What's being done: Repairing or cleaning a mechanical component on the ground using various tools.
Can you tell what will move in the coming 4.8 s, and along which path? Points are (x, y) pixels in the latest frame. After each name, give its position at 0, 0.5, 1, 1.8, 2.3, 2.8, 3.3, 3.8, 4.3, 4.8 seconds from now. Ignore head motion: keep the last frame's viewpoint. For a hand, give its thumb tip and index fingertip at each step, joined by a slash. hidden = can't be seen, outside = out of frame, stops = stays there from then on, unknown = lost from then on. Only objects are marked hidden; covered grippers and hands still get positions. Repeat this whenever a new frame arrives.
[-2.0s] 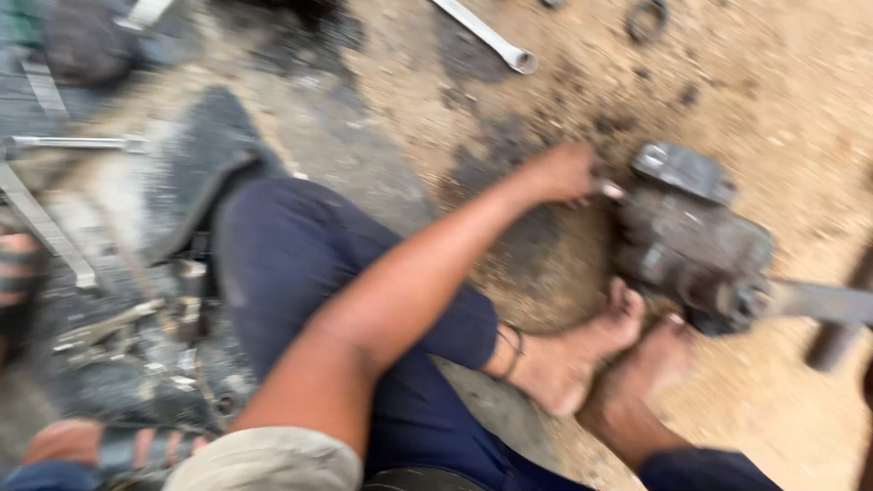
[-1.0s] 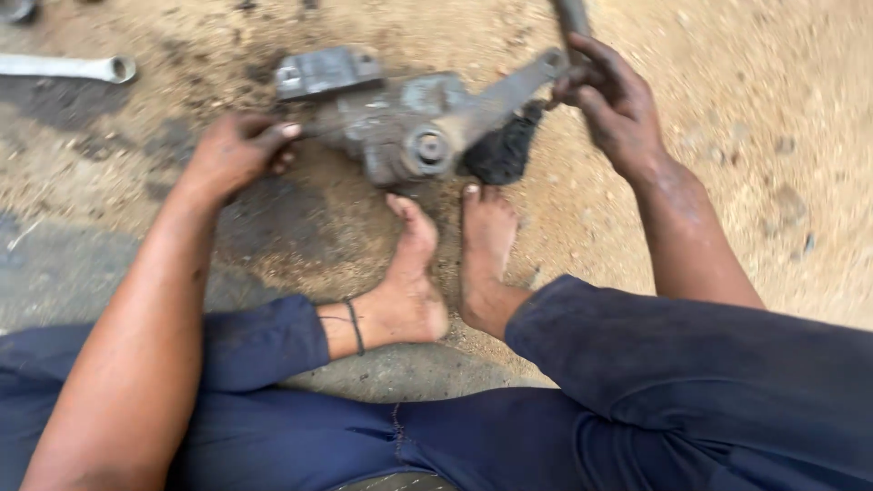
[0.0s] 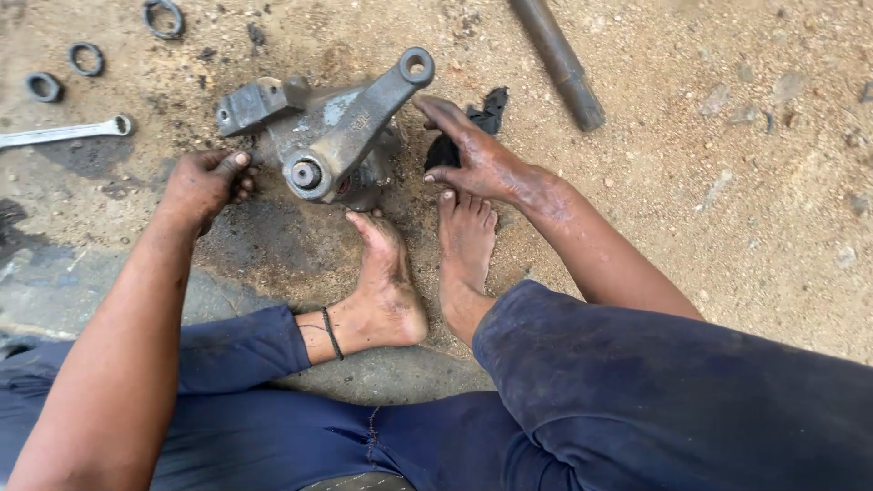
metal steering gearbox with lever arm: (327, 134) (318, 135) (310, 143) (323, 141) (329, 140) stops
left hand: (245, 156)/(249, 165) (242, 159)/(250, 167) (245, 162)/(254, 174) stops
right hand: (424, 184)/(412, 101) (414, 169)/(388, 107) (406, 191)/(416, 78) (410, 184)/(393, 95) (416, 167)/(393, 83) (428, 167)/(412, 143) (422, 179)/(399, 147) (417, 183)/(402, 139) (421, 179)/(388, 123) (467, 195)/(447, 144)

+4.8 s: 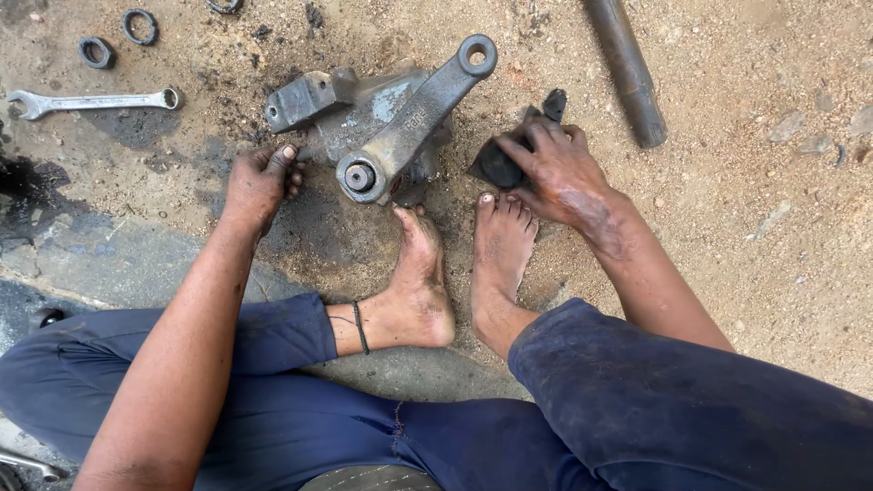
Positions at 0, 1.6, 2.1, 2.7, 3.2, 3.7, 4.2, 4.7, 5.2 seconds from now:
metal steering gearbox with lever arm: (375, 128) (357, 176) (332, 179) (325, 163) (319, 158) (315, 140) (326, 133) (328, 138) (330, 150)
black rag: (513, 153) (441, 103) (463, 207) (375, 110) (453, 197) (418, 102) (439, 67) (486, 162) (368, 111)
left hand: (292, 148)/(301, 160) (456, 188)/(443, 140) (392, 249)/(363, 208) (381, 252)/(356, 225) (381, 246)/(356, 215) (378, 259)/(359, 216) (385, 257)/(356, 225) stops
right hand: (510, 202)/(496, 148) (464, 128)/(464, 115) (475, 209)/(464, 196) (389, 132)/(374, 119) (477, 207)/(451, 194) (458, 129)/(419, 120) (446, 110)/(420, 89) (516, 171)/(465, 164) (425, 154)/(414, 142)

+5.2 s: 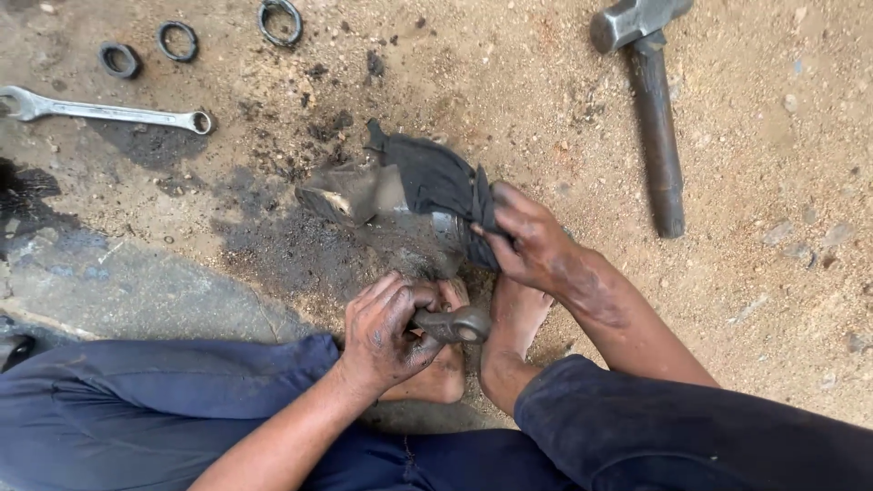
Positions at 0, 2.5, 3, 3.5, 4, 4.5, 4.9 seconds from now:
metal steering gearbox with lever arm: (406, 221) hidden (281, 154) (352, 166) (450, 184) (488, 159) (471, 168)
black rag: (439, 184) hidden hidden hidden (677, 170) stops
green-handled screwdriver: hidden (66, 462) (103, 408) outside (817, 168) (658, 128) (624, 179)
left hand: (451, 324)/(430, 298) outside outside (357, 290)/(336, 274) (521, 280)/(498, 240) (522, 286)/(489, 274) (505, 300)/(473, 296)

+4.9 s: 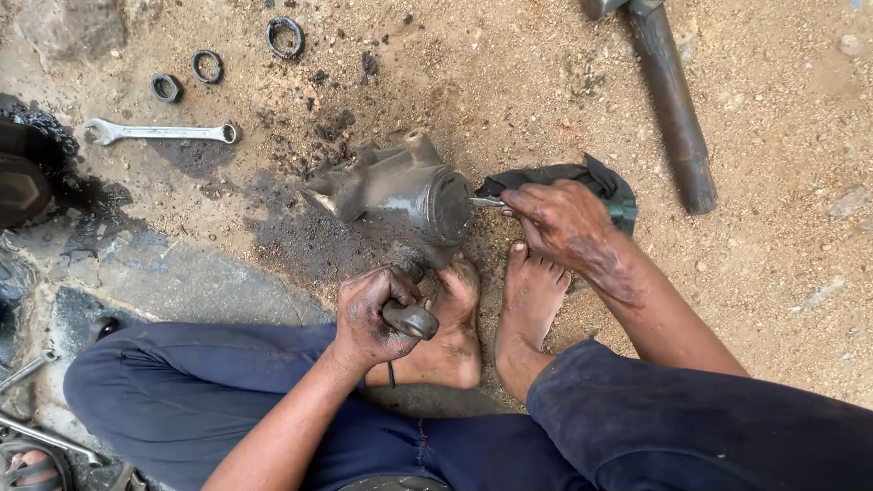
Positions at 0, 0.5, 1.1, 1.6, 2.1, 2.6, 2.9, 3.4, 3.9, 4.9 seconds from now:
metal steering gearbox with lever arm: (404, 209) (399, 205) (401, 205) (401, 204) (396, 219) (393, 203) (395, 206) (388, 203) stops
green-handled screwdriver: (557, 207) (548, 198) (545, 197) (534, 202) (542, 199) (544, 169) (547, 130) (530, 78) (535, 103) (545, 232)
right hand: (523, 209)/(506, 196) (517, 205)/(495, 193) (506, 203)/(489, 199) (496, 199)/(479, 203) (497, 196)/(488, 190) (502, 176)/(488, 182) (499, 147)/(486, 153) (488, 146)/(480, 139) (471, 158)/(486, 151) (503, 235)/(493, 228)

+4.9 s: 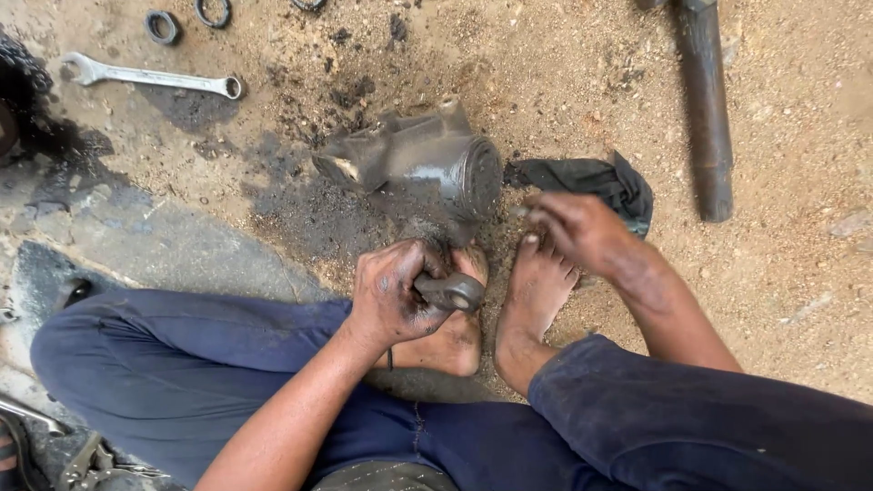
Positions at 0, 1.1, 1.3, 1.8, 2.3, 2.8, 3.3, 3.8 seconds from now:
green-handled screwdriver: (576, 218) (558, 246) (558, 245) (581, 203) (613, 177) (570, 211) (579, 185) (571, 188)
right hand: (532, 218)/(521, 210) (525, 236)/(507, 215) (524, 235)/(508, 217) (541, 201)/(531, 186) (547, 203)/(527, 184) (530, 213)/(506, 201) (532, 183)/(520, 175) (525, 193)/(510, 195)

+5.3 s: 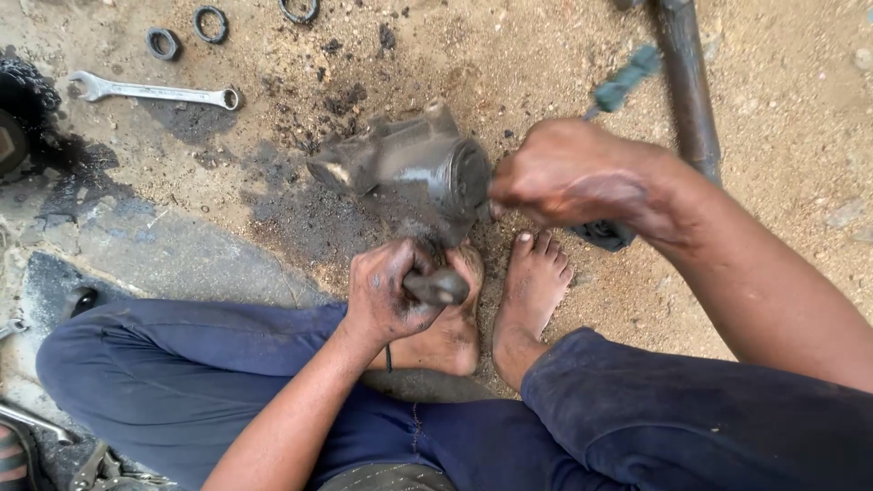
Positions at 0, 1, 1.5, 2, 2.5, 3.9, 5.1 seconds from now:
green-handled screwdriver: (570, 134) (587, 134) (595, 157) (577, 184) (574, 191) (545, 109) (569, 139)
right hand: (535, 171)/(520, 184) (506, 157)/(500, 152) (513, 167)/(511, 173) (502, 200)/(502, 191) (510, 217)/(506, 204) (500, 120)/(481, 125) (515, 141)/(489, 127)

